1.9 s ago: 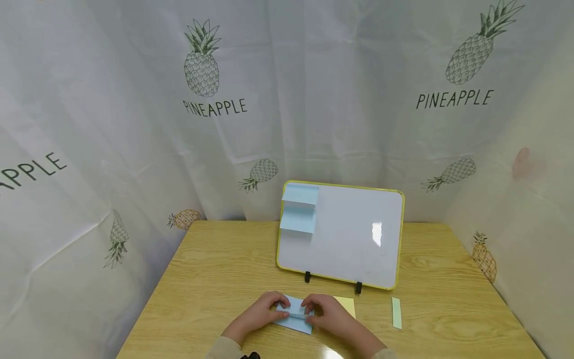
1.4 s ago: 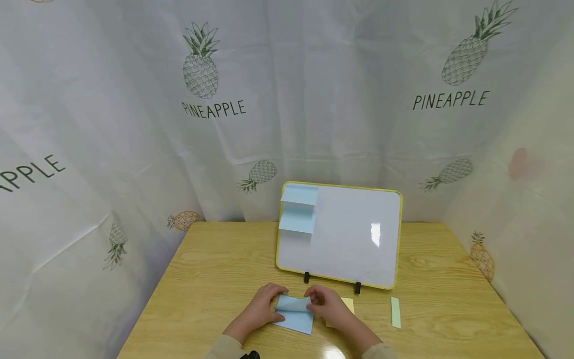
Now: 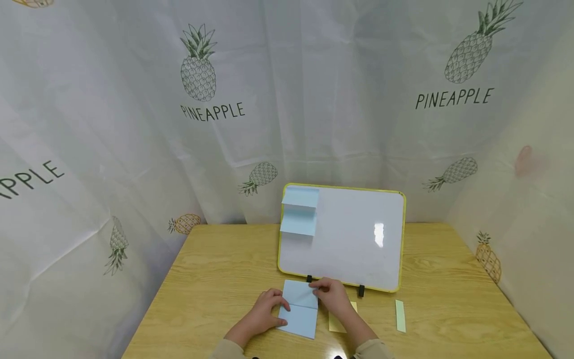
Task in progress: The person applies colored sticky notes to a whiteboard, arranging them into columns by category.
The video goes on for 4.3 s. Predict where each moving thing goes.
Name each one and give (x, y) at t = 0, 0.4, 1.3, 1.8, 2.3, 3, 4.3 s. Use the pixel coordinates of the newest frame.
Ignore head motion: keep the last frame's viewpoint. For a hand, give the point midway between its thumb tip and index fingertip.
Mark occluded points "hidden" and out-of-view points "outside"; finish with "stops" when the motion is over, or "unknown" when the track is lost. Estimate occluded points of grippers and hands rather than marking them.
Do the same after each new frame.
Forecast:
blue sticky note: (300, 293) (300, 290) (301, 287) (306, 279) (304, 275) (297, 263) (296, 251)
left hand: (290, 324) (290, 324) (290, 324) (291, 322) (290, 305) (285, 265) (283, 250)
right hand: (312, 295) (313, 291) (314, 285) (319, 277) (321, 274) (315, 272) (308, 260)

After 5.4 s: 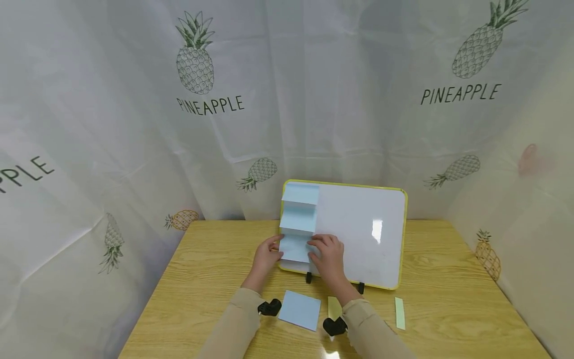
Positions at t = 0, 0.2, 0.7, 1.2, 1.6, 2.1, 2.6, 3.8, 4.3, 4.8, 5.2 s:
left hand: (284, 247) (281, 245) (288, 249) (289, 248) (292, 247) (302, 249) (313, 253) (318, 291) (343, 323) stops
right hand: (310, 251) (309, 251) (310, 250) (310, 251) (310, 251) (320, 256) (334, 262) (336, 297) (347, 327) stops

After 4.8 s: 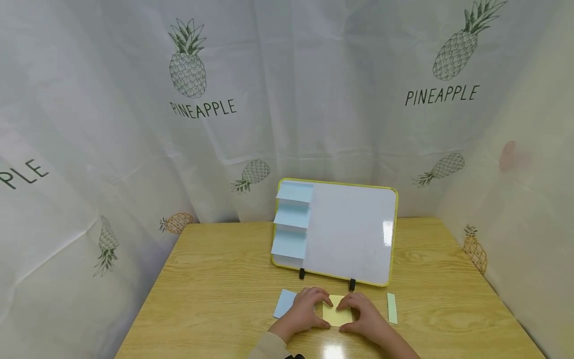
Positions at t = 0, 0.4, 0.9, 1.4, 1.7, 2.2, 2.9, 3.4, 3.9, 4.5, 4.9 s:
yellow sticky note: (337, 310) (337, 310) (337, 310) (337, 310) (337, 309) (335, 305) (335, 297) (336, 292) (337, 288) (339, 284) (342, 280)
left hand: (335, 323) (334, 322) (335, 320) (335, 322) (335, 318) (336, 317) (331, 310) (331, 306) (331, 305) (334, 318) (334, 317)
right hand: (340, 326) (341, 325) (341, 324) (340, 323) (342, 322) (345, 315) (344, 304) (344, 295) (346, 290) (351, 286) (354, 280)

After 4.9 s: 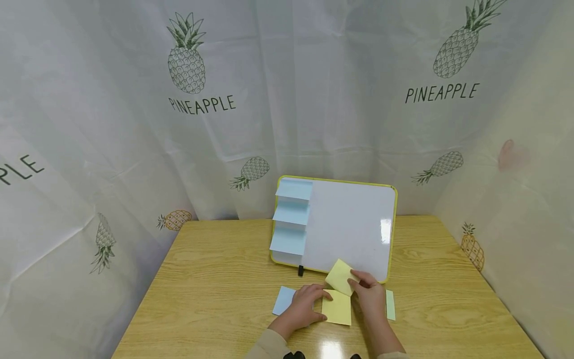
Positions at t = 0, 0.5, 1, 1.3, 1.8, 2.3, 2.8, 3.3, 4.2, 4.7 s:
yellow sticky note: (341, 277) (348, 269) (349, 261) (346, 245) (340, 218) (336, 201) (331, 197) stops
left hand: (333, 314) (334, 317) (331, 269) (334, 243) (332, 217) (322, 194) (322, 193) (321, 195) (325, 197) (327, 200)
right hand: (353, 278) (359, 274) (365, 260) (365, 245) (354, 225) (348, 207) (342, 203) stops

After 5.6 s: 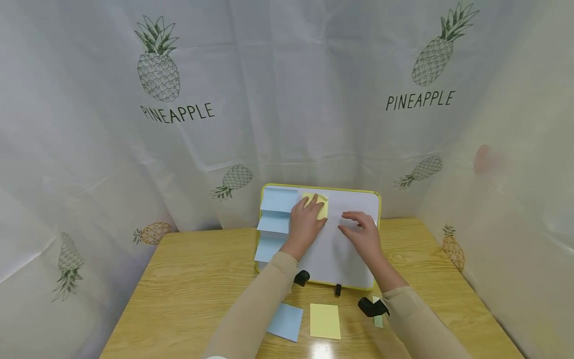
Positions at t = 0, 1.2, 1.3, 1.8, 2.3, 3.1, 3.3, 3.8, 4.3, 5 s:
left hand: (327, 213) (341, 244) (340, 249) (331, 288) (322, 322) (319, 334) (318, 334) (318, 331) (319, 332) (316, 327)
right hand: (344, 223) (355, 260) (354, 266) (342, 300) (336, 326) (334, 331) (333, 332) (333, 333) (334, 328) (335, 325)

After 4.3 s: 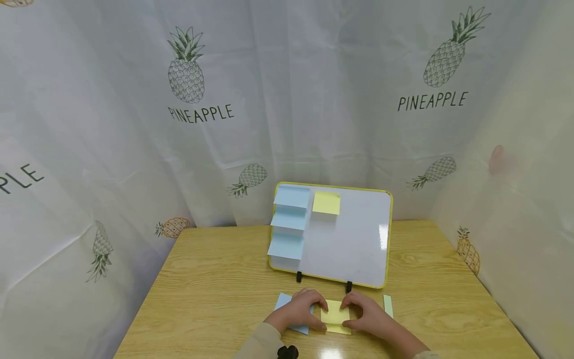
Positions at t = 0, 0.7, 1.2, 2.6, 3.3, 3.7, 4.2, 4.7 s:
yellow sticky note: (335, 314) (334, 310) (334, 305) (338, 289) (343, 277) (343, 274) (334, 261) (325, 239)
left hand: (330, 325) (327, 322) (328, 318) (329, 324) (330, 323) (329, 303) (326, 258) (308, 229)
right hand: (345, 323) (346, 319) (346, 314) (345, 296) (353, 288) (357, 279) (349, 267) (339, 247)

